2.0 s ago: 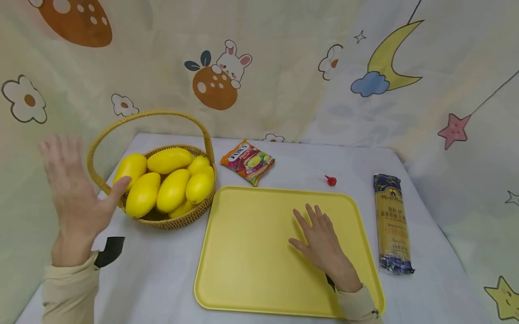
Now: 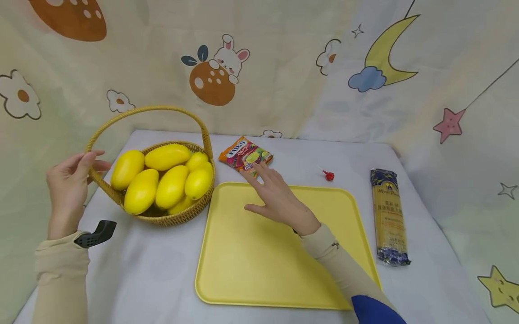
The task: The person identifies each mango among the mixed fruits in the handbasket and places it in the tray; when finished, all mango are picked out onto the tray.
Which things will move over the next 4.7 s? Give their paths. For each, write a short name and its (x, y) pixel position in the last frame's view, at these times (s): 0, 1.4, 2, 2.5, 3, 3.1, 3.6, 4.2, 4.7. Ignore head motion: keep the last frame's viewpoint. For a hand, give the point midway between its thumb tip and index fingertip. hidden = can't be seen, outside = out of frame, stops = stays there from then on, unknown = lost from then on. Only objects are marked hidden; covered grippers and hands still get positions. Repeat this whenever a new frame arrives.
yellow mango: (199, 181) (198, 185) (223, 194) (223, 198) (219, 201) stops
right hand: (244, 190) (197, 188) (220, 198) (220, 203) (225, 197) (224, 197) (207, 186) (168, 181) (166, 193)

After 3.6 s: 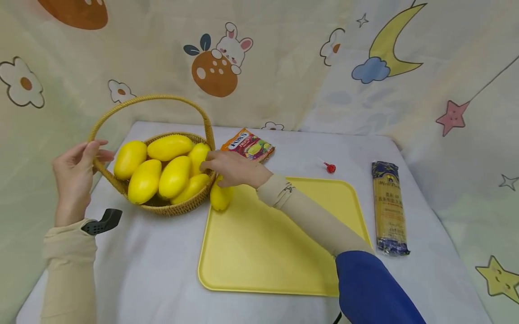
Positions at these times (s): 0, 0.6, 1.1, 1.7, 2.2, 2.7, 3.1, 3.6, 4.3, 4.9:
yellow mango: (174, 177) (172, 179) (173, 181) (175, 179) (197, 173) (225, 176) (242, 184) (245, 194) (245, 196) (244, 201)
right hand: (210, 178) (171, 173) (169, 184) (169, 183) (196, 172) (227, 175) (243, 185) (246, 193) (246, 193) (232, 184)

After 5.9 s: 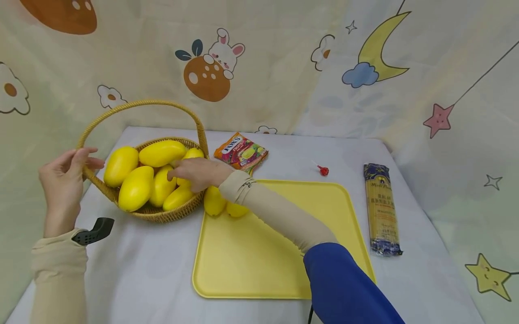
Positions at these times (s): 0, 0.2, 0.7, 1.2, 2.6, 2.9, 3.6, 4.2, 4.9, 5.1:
yellow mango: (179, 196) (179, 197) (176, 200) (175, 199) (201, 194) (221, 193) (264, 201) stops
right hand: (180, 184) (179, 187) (172, 197) (173, 199) (202, 185) (228, 186) (269, 200) (266, 202) (267, 202) (265, 197)

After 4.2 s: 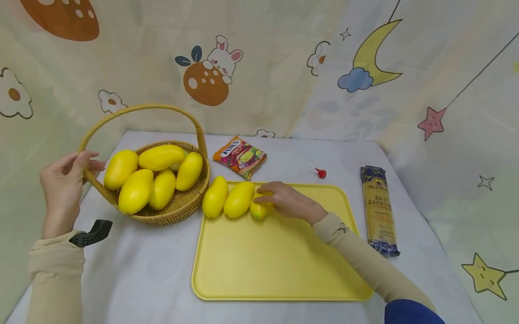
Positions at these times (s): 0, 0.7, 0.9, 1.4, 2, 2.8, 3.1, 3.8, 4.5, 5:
yellow mango: (261, 205) (264, 206) (265, 205) (276, 201) stops
right hand: (264, 204) (266, 204) (263, 199) (235, 185) (182, 171) (158, 162) (151, 161) (150, 163) (154, 161) (161, 161)

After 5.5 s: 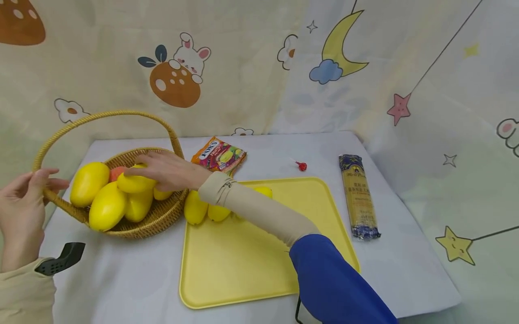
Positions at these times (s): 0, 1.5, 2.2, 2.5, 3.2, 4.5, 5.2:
yellow mango: (137, 180) (249, 176) (283, 181) (282, 185) (278, 188) (282, 190) (282, 190)
right hand: (139, 177) (253, 179) (286, 183) (284, 186) (278, 190) (186, 180) (157, 182)

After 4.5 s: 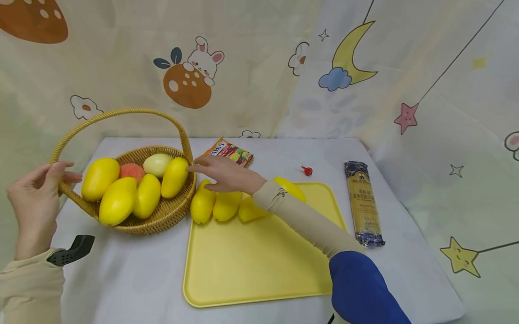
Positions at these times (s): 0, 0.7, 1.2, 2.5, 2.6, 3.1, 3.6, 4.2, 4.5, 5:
yellow mango: (174, 177) (172, 182) (171, 182) (169, 188) (168, 188) (168, 186) (182, 202) (195, 226) (200, 239) (208, 252)
right hand: (196, 179) (167, 181) (165, 177) (169, 186) (168, 185) (168, 183) (182, 202) (194, 225) (198, 237) (202, 249)

